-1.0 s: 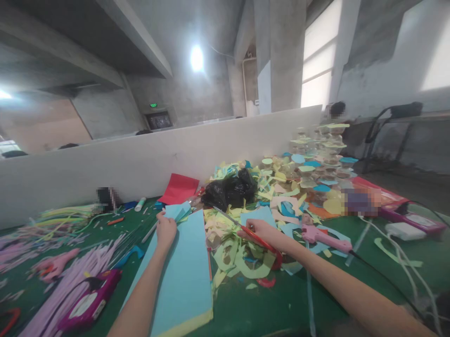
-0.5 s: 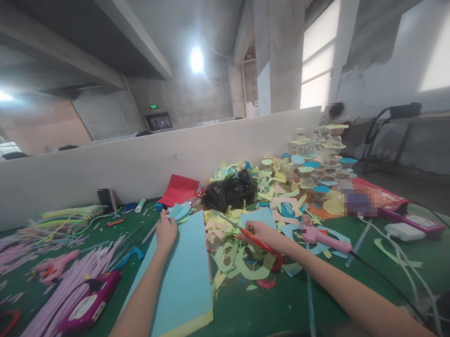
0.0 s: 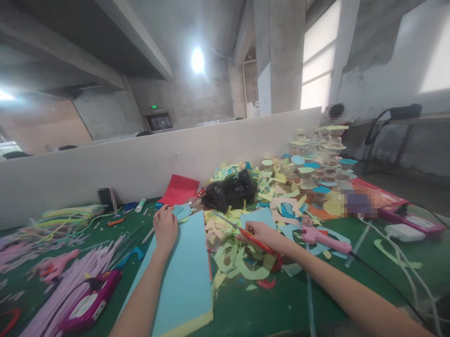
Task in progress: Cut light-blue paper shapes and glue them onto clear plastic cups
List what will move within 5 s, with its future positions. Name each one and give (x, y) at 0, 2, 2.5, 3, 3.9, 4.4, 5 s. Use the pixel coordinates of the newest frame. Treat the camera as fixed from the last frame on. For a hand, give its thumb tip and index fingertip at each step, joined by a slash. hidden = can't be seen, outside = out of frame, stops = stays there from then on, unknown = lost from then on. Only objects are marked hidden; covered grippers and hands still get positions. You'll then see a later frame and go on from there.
red-handled scissors: (252, 237) hidden (264, 211) (261, 214) (252, 216) (252, 218) (252, 223)
small light-blue paper piece: (258, 217) (251, 223) (251, 220) (250, 227) (216, 205) (201, 207) (208, 205)
left hand: (173, 216)/(175, 208) (253, 244)/(256, 239) (239, 232)/(246, 232) (241, 234)/(241, 235) (202, 216)/(205, 210) (188, 211)/(187, 207) (200, 208)/(195, 203)

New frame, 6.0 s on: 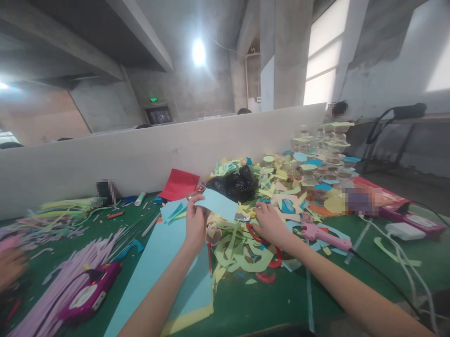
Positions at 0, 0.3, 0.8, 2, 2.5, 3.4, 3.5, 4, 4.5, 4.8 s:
red-handled scissors: (255, 229) (262, 235) stops
small light-blue paper piece: (218, 204) (226, 211) (236, 204) (232, 207) (230, 210) (232, 210) (233, 209) (236, 211) (237, 206) (243, 210)
left hand: (205, 203)/(201, 200) (214, 207)/(211, 203) (224, 205)/(223, 200) (230, 209)/(229, 209) (234, 214)/(232, 211) (236, 215)/(233, 216) (236, 215)/(232, 219) (236, 222)/(234, 224) (238, 218)/(234, 215) (240, 224)/(236, 216)
right hand: (253, 222)/(252, 213) (242, 225)/(236, 213) (243, 221)/(238, 220) (245, 213)/(247, 216) (243, 216)/(242, 216) (245, 212)/(246, 215) (246, 211)/(246, 214) (248, 206)/(248, 210) (240, 219)/(239, 219) (241, 224)/(242, 227)

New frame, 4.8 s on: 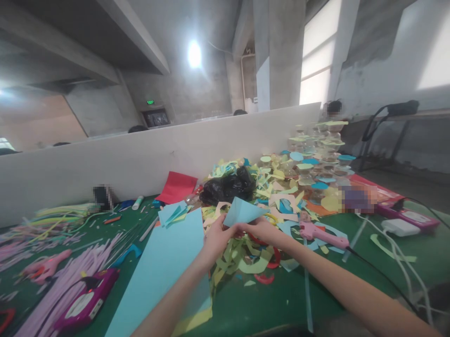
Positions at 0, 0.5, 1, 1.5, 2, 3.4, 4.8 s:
red-handled scissors: (257, 240) (257, 240) (257, 240) (257, 240) (257, 240) (254, 231) hidden
small light-blue paper piece: (241, 212) (240, 210) (232, 205) (226, 202) (220, 204) (205, 202) (190, 194)
left hand: (238, 225)/(234, 218) (241, 221)/(234, 219) (231, 216)/(225, 213) (221, 208)/(214, 210) (224, 211)/(222, 218) (212, 207)/(209, 210) (200, 204)/(197, 210)
right hand: (238, 225)/(240, 229) (239, 222)/(243, 227) (249, 205)/(254, 213) (248, 207)/(252, 222) (238, 223)/(241, 236) (250, 218)/(252, 222) unknown

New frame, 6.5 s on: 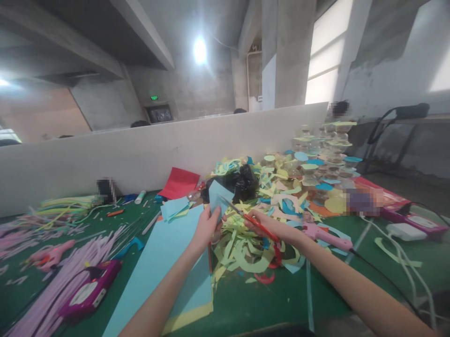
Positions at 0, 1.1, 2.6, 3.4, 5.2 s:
small light-blue paper piece: (219, 197) (223, 198) (231, 202) (221, 205) (211, 203)
left hand: (222, 206)/(221, 212) (225, 208)/(222, 214) (235, 214)/(230, 222) (226, 209)/(223, 218) (217, 207)/(213, 210)

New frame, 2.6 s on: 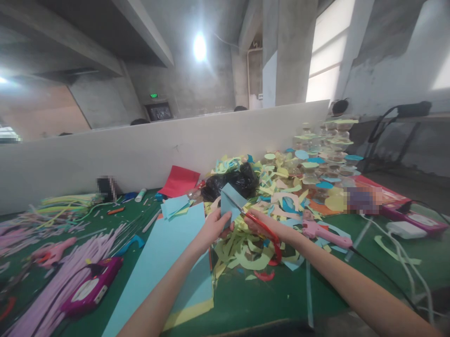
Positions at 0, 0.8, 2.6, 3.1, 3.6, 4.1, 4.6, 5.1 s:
red-handled scissors: hidden (252, 216) (252, 215) (254, 221) (255, 226) (256, 229) (260, 234) (260, 234)
small light-blue paper piece: (231, 200) (221, 204) (211, 201) (197, 199) (196, 201) (214, 194) (237, 207) (236, 208)
left hand: (235, 212)/(230, 220) (226, 207)/(223, 216) (217, 205)/(212, 208) (204, 201)/(200, 204) (201, 208)/(201, 206) (214, 201)/(213, 207) (236, 217)/(234, 206) (239, 220)/(235, 201)

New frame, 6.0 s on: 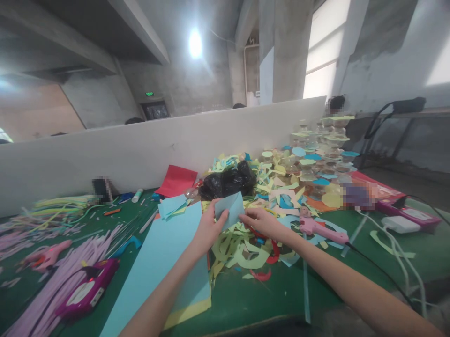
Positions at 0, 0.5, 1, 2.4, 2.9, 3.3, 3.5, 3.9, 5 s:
small light-blue paper piece: (231, 208) (229, 208) (240, 217) (240, 215) (240, 215) (237, 210) (237, 214) (232, 223) (228, 213)
left hand: (227, 210)/(224, 202) (225, 208)/(226, 203) (232, 215)/(235, 215) (232, 211)/(235, 209) (231, 212)/(234, 208) (231, 211)/(231, 208) (234, 212)/(233, 213) (232, 210)/(233, 216) (226, 205)/(222, 212)
right hand: (239, 215)/(248, 227) (241, 212)/(238, 199) (240, 213)/(238, 218) (244, 209)/(238, 208) (246, 210)/(238, 210) (240, 213)/(239, 215) (238, 217)/(247, 226) (237, 223)/(241, 231) (242, 211)/(240, 223)

